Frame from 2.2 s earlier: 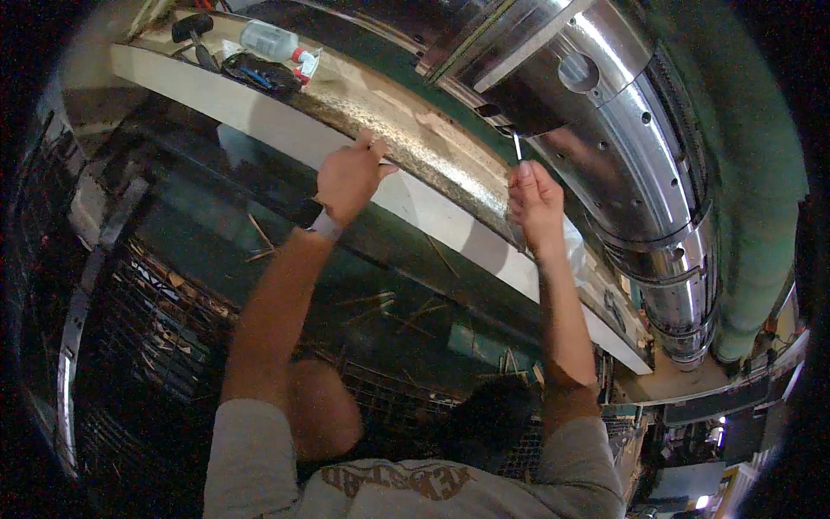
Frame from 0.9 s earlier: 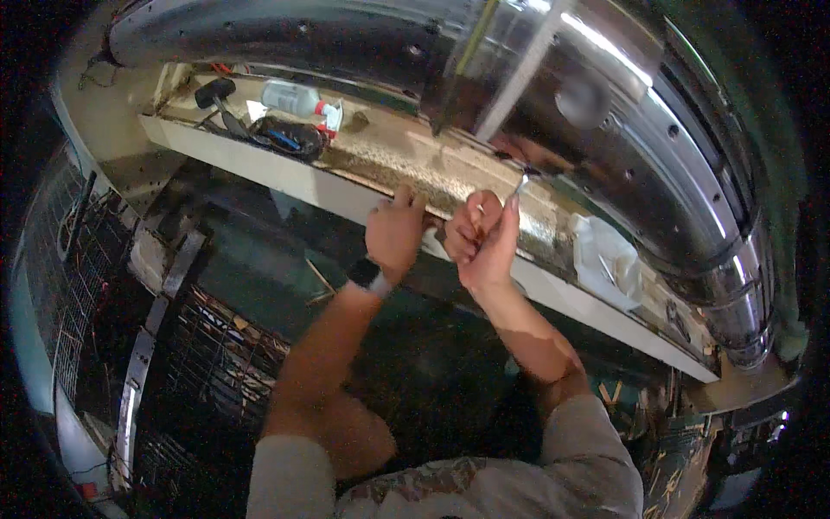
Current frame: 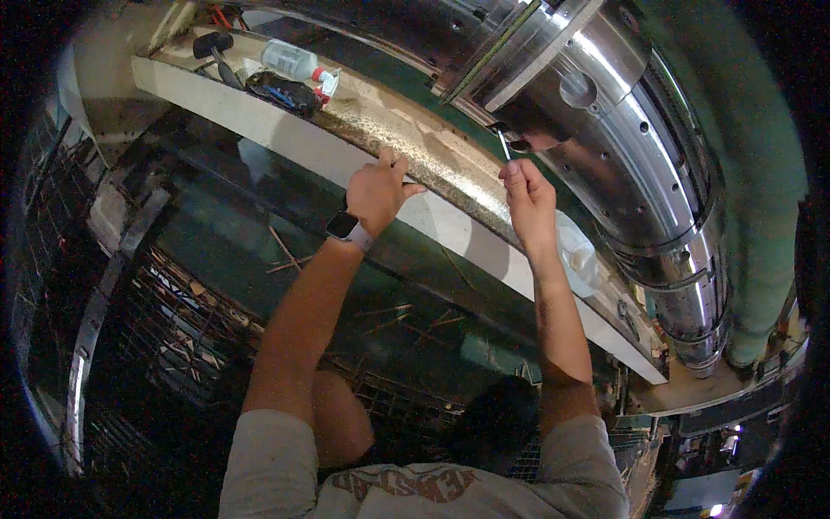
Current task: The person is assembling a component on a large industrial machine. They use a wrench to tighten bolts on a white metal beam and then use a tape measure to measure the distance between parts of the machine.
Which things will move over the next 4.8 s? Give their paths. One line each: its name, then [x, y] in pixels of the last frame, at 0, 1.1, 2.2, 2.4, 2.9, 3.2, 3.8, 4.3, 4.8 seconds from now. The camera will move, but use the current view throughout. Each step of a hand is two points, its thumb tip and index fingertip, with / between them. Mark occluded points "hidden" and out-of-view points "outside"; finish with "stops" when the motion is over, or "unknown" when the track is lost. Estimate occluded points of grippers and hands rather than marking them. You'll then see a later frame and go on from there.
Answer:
silver L-shaped hex key wrench: [506, 149] [509, 241] hidden hidden [562, 233] [567, 235] [543, 247] [571, 252] [556, 248]
left hand: [419, 188]/[399, 167] [397, 183]/[381, 160] [417, 201]/[402, 169] [416, 203]/[401, 173] [399, 187]/[380, 160] [398, 186]/[381, 163] [397, 186]/[380, 161] [401, 185]/[386, 164] [396, 185]/[379, 162]
right hand: [509, 164]/[502, 178] [517, 258]/[517, 252] [545, 253]/[547, 254] [545, 251]/[546, 253] [560, 237]/[555, 232] [563, 238]/[559, 229] [545, 257]/[547, 251] [577, 261]/[578, 251] [565, 245]/[560, 243]

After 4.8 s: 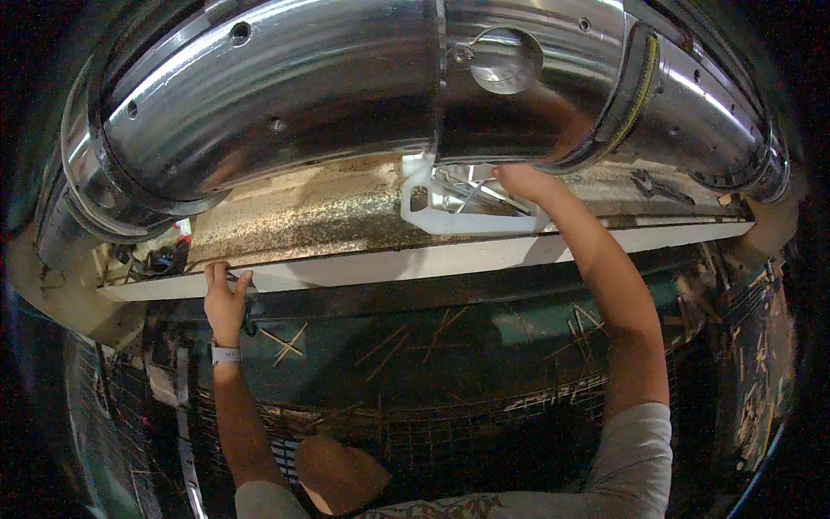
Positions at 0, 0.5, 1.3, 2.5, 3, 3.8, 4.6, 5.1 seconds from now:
silver L-shaped hex key wrench: [488, 180] [477, 172] [468, 174] [453, 266] [366, 341] [708, 138] [717, 133] [723, 132]
green tape measure: hidden hidden hidden hidden [326, 384] [74, 311] [134, 225] [140, 201]
left hand: [247, 272]/[226, 266] [249, 272]/[228, 266] [252, 269]/[230, 264] [362, 325]/[325, 262] [389, 380]/[368, 263] [91, 245]/[86, 247] [94, 208]/[96, 205] [98, 194]/[99, 194]
right hand: [492, 170]/[491, 169] [477, 185]/[471, 174] [462, 183]/[464, 173] [448, 268]/[440, 261] [380, 352]/[367, 324] [645, 112]/[646, 113] [682, 102]/[685, 113] [684, 106]/[685, 117]

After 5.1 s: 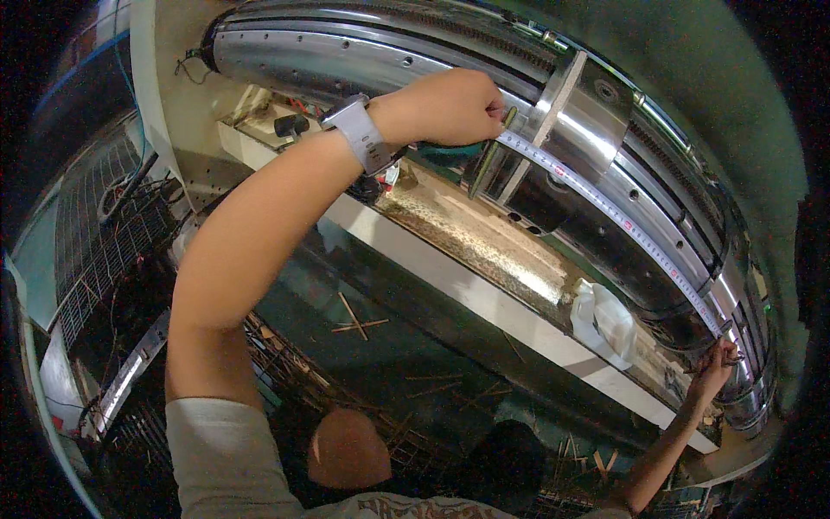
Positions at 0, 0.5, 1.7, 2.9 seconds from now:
silver L-shaped hex key wrench: [730, 359] [730, 361] [728, 362] [716, 395]
green tape measure: [451, 147] [449, 149] [436, 148] [614, 238]
left hand: [500, 131]/[482, 122] [502, 133]/[482, 123] [493, 131]/[484, 125] [368, 119]/[371, 110]
right hand: [722, 341]/[719, 346] [722, 341]/[719, 347] [719, 341]/[718, 338] [714, 362]/[711, 356]

